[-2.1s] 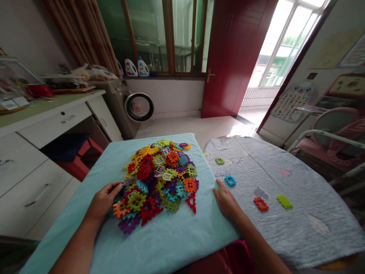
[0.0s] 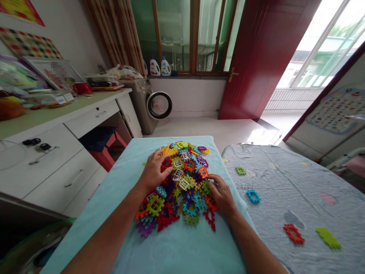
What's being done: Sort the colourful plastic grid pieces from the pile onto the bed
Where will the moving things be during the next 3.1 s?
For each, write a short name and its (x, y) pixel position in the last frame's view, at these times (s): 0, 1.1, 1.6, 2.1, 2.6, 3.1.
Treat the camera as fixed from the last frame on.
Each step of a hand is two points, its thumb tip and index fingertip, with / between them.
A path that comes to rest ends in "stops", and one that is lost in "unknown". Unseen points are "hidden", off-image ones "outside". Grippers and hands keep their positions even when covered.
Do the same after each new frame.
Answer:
orange square grid piece: (202, 173) (218, 176) (219, 176) (217, 180) stops
left hand: (171, 167)/(170, 157) (169, 177)/(177, 169) (175, 179)/(182, 172) (186, 173)/(189, 174) (186, 171)/(185, 167) (163, 177)/(163, 171)
right hand: (210, 184)/(206, 179) (220, 175)/(223, 171) (220, 178)/(222, 172) (220, 179)/(217, 173) (220, 190)/(217, 173) (220, 188)/(218, 171)

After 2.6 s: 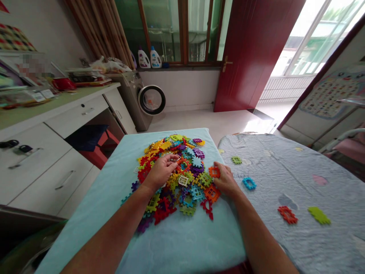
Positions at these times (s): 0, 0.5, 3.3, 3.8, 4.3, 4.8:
orange square grid piece: (214, 172) (215, 172) (239, 147) stops
left hand: (180, 163)/(180, 159) (157, 171)/(157, 165) unknown
right hand: (217, 180)/(213, 164) (216, 178)/(214, 162) (237, 149)/(240, 146) (238, 149)/(241, 146) (240, 150)/(242, 148) (240, 159)/(241, 154)

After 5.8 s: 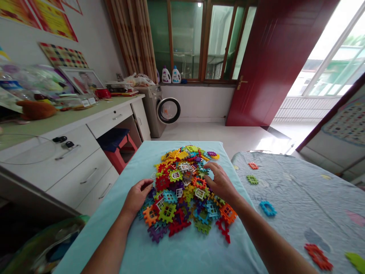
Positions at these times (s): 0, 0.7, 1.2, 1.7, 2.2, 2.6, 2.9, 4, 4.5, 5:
grey square grid piece: hidden hidden hidden hidden hidden hidden hidden (195, 195) (204, 214) (198, 222)
left hand: (154, 183)/(154, 182) (155, 184)/(155, 183) (155, 184)/(156, 182) (155, 184)/(154, 182) (181, 199)/(181, 182) (186, 203)/(185, 183) (186, 201)/(183, 184) (189, 191)/(187, 185) (169, 183)/(166, 177) (151, 185)/(148, 182)
right hand: (206, 176)/(202, 169) (191, 175)/(186, 172) (188, 183)/(183, 168) (191, 188)/(185, 175) (194, 194)/(189, 177) (194, 196)/(188, 179) (201, 192)/(197, 177) (194, 199)/(190, 187) (201, 226)/(196, 207) (198, 236)/(192, 211)

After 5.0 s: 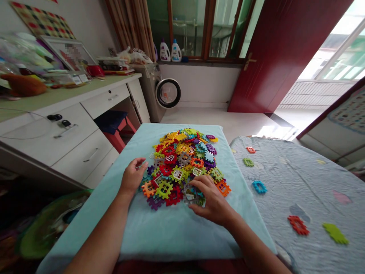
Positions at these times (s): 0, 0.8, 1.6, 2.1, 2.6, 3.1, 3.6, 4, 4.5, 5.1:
grey square grid piece: (193, 194) (266, 172) (282, 182) (284, 183) stops
left hand: (149, 163)/(146, 161) (150, 165)/(148, 163) (150, 166)/(147, 164) (150, 166)/(147, 164) (151, 166)/(149, 163) (157, 167)/(155, 163) stops
right hand: (192, 206)/(188, 186) (268, 172)/(266, 174) (279, 185)/(285, 180) (282, 185)/(286, 182) (258, 175)/(256, 170) (208, 176)/(204, 170) (204, 177)/(200, 172) (198, 180)/(198, 172) (198, 179)/(200, 175) (204, 182)/(195, 171)

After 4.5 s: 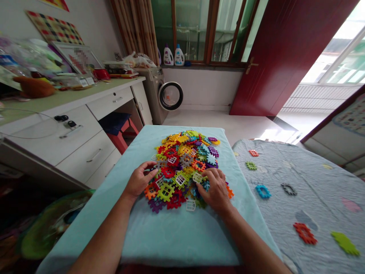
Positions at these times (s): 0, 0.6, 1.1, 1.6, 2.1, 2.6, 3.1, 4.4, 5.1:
green square grid piece: hidden hidden hidden (198, 183) (200, 183) (245, 160) (256, 165) (252, 164) (252, 167)
right hand: (200, 181)/(202, 177) (206, 184)/(197, 174) (198, 189)/(197, 173) (196, 190)/(198, 173) (197, 189)/(198, 178) (248, 160)/(250, 159) (257, 166)/(260, 165) (248, 167)/(256, 167) (259, 195)/(258, 188)

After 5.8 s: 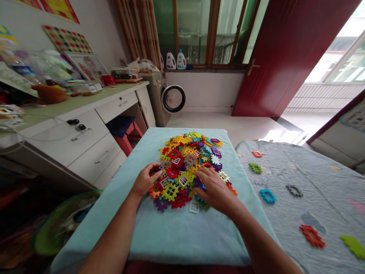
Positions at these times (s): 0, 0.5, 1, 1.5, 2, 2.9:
green window grid piece: (184, 180) (186, 184) (191, 176) (193, 175) (195, 174) (198, 171)
left hand: (163, 171)/(162, 166) (164, 172)/(163, 167) (164, 171)/(162, 167) (164, 171)/(163, 167) (162, 170)/(162, 167) (153, 166)/(151, 163)
right hand: (196, 188)/(192, 174) (189, 186)/(185, 181) (199, 175)/(193, 175) (192, 183)/(192, 174) (196, 180)/(196, 167) (202, 180)/(199, 164)

